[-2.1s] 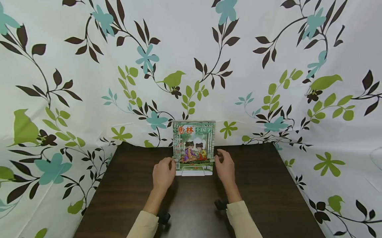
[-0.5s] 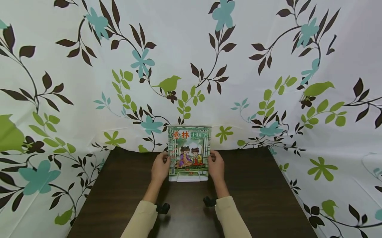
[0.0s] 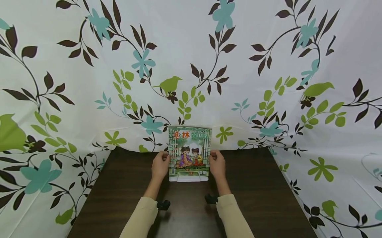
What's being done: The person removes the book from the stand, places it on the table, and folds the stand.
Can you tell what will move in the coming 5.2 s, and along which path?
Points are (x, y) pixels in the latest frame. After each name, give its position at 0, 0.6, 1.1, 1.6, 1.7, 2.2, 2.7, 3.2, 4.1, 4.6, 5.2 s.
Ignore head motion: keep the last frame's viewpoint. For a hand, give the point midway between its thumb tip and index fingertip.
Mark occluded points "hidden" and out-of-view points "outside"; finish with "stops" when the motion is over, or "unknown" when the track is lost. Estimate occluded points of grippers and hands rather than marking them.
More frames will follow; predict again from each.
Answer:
green illustrated magazine: (190, 151) (189, 151) (189, 148) (189, 145) (190, 145) (191, 142) (192, 139) (194, 136) (205, 132) (218, 135) (234, 142)
left hand: (166, 156) (167, 155) (167, 152) (167, 149) (168, 148) (169, 145) (170, 142) (171, 139) (180, 136) (193, 138) (209, 142)
right hand: (209, 155) (209, 155) (209, 152) (210, 150) (210, 149) (211, 147) (213, 144) (215, 142) (226, 140) (240, 144) (257, 152)

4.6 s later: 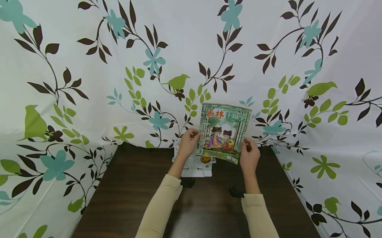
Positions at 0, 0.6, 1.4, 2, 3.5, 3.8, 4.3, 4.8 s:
green illustrated magazine: (223, 132) (239, 139) (246, 151) (246, 159) (244, 173) (244, 176) stops
left hand: (198, 134) (214, 139) (224, 150) (226, 154) (230, 163) (232, 166) (233, 168) (233, 173)
right hand: (244, 141) (260, 149) (270, 162) (268, 170) (266, 177) (265, 178) (264, 178) (265, 183)

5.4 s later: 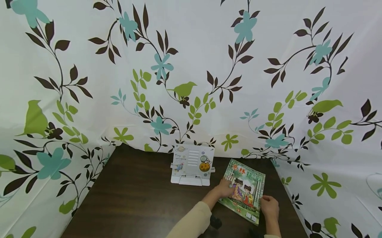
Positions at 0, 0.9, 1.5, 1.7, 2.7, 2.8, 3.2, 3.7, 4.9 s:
left hand: (234, 188) (234, 191) (233, 172) (229, 161) (192, 138) (190, 138) (187, 143) (184, 144) (182, 145)
right hand: (264, 203) (264, 203) (260, 191) (251, 185) (216, 179) (213, 180) (203, 184) (201, 187) (198, 191)

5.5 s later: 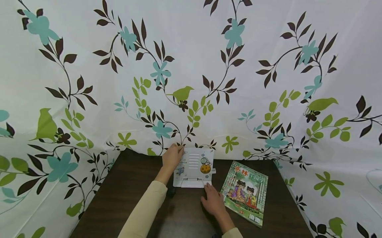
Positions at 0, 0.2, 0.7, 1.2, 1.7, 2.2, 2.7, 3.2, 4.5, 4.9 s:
white folding book stand: (193, 167) (193, 167) (193, 168) (191, 167) (189, 168) (188, 169) (186, 169) (185, 170) stops
left hand: (182, 150) (181, 149) (179, 151) (176, 153) (173, 156) (171, 160) (169, 161) (168, 164) (169, 172) (170, 173)
right hand: (201, 195) (202, 193) (203, 192) (203, 189) (202, 186) (202, 184) (202, 181) (201, 180) (197, 176) (197, 174)

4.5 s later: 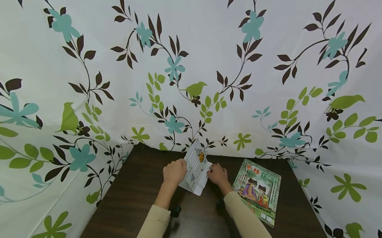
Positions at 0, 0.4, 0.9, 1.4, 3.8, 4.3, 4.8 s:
right hand: (208, 172) (208, 171) (207, 169) (206, 167) (185, 160) (187, 161) (193, 159)

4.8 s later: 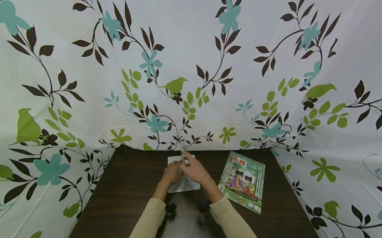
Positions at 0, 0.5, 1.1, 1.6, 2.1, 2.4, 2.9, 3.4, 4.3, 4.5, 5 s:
white folding book stand: (184, 167) (187, 167) (188, 166) (188, 166) (187, 166) (187, 168) (185, 167) (182, 166) (178, 168) (177, 169) (176, 172)
left hand: (181, 168) (182, 166) (185, 170) (185, 172) (184, 172) (181, 164) (180, 160) (173, 164) (159, 175) (157, 179) (156, 186)
right hand: (179, 158) (187, 156) (187, 157) (187, 159) (187, 160) (186, 162) (181, 163) (175, 169) (162, 182) (160, 185) (157, 190)

